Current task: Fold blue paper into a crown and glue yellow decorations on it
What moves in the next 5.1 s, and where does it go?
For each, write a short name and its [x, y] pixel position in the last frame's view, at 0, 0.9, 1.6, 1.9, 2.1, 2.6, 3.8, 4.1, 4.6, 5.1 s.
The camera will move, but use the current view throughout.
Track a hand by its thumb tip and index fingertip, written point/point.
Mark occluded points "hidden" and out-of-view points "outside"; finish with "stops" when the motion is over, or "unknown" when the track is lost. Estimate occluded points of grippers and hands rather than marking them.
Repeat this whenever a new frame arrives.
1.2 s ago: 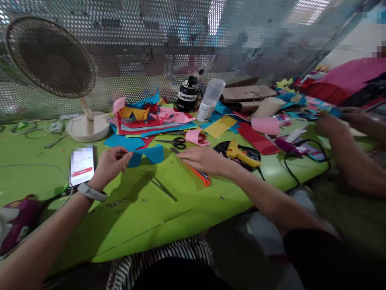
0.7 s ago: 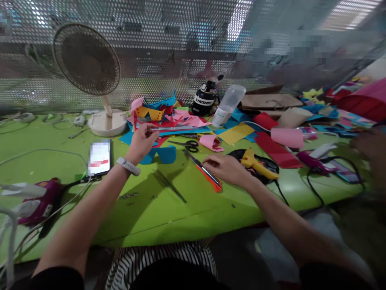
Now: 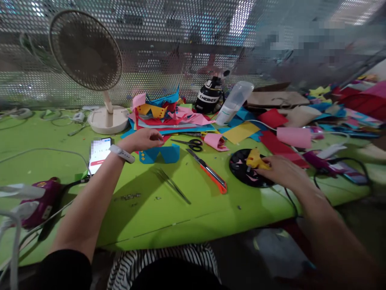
yellow hot glue gun: [258, 162] [196, 152] [195, 154] [196, 154] [196, 154] [233, 157] [258, 166] stops
metal tweezers: [175, 187] [175, 187] [175, 187] [175, 187] [175, 187] [175, 187] [175, 187] [181, 178] [206, 159] [199, 147]
left hand: [163, 144]/[163, 143] [162, 151]/[163, 150] [164, 150]/[165, 150] [164, 150]/[165, 150] [164, 149]/[165, 150] [164, 151]/[165, 150] [162, 150]/[161, 150] stops
right hand: [256, 168]/[261, 162] [190, 160]/[200, 161] [188, 162]/[197, 163] [188, 162]/[196, 162] [188, 161]/[198, 163] [226, 165]/[232, 160] [182, 192]/[181, 179] [187, 192]/[174, 183] [195, 166]/[193, 162] [192, 152]/[192, 154]

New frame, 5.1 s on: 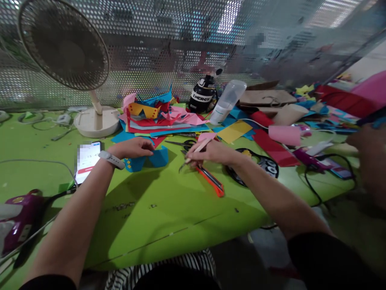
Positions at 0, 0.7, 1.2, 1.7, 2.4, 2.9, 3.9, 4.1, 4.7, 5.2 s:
blue paper glasses cutout: [147, 160] [147, 159] [147, 159] [148, 159] [153, 162] stops
metal tweezers: [195, 152] [182, 134] [185, 133] [183, 136] [195, 143] [193, 148] [201, 141] [201, 141] [202, 141] [206, 152]
small yellow paper dot: hidden hidden hidden hidden hidden hidden [167, 140] [167, 141] [169, 142] [174, 152]
left hand: [154, 154]/[154, 154] [154, 154]/[154, 154] [158, 155]/[155, 155] [158, 155]/[155, 155] [166, 141]/[166, 145] [168, 143]/[166, 145] [169, 139]/[166, 141] [169, 140]/[167, 141] [168, 143]/[169, 142] [166, 156]/[170, 152]
right hand: [187, 156]/[187, 157] [175, 134]/[174, 137] [175, 133]/[174, 136] [173, 136]/[172, 139] [185, 142]/[181, 139] [185, 148]/[178, 144] [192, 139]/[188, 138] [191, 140]/[187, 138] [193, 137]/[191, 135] [199, 149]/[200, 148]

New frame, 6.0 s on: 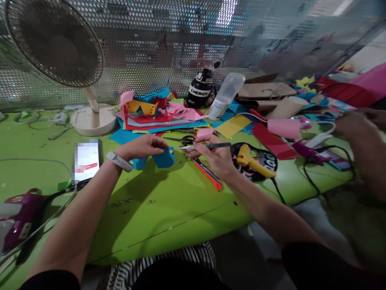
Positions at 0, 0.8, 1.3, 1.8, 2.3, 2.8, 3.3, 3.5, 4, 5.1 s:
metal tweezers: [205, 147] [204, 147] [204, 147] [205, 147] [204, 148] [203, 149] [211, 142] [197, 154] [185, 170] [185, 170]
small yellow paper dot: [171, 151] [171, 154] [170, 154] [171, 154] [170, 154] [169, 155] [166, 152] [166, 151] [164, 148] [163, 147]
left hand: [164, 153]/[169, 150] [164, 150]/[169, 152] [166, 156]/[170, 154] [169, 156]/[168, 155] [169, 156]/[169, 155] [170, 155]/[169, 156] [167, 152]/[165, 154] [166, 155]/[161, 155] [159, 157]/[159, 151] [158, 152]/[153, 153]
right hand: [195, 144]/[197, 142] [193, 145]/[196, 144] [193, 145]/[195, 143] [194, 145]/[196, 143] [193, 145]/[195, 144] [193, 147]/[195, 145] [202, 140]/[202, 140] [188, 156]/[184, 154] [222, 155]/[210, 145] unknown

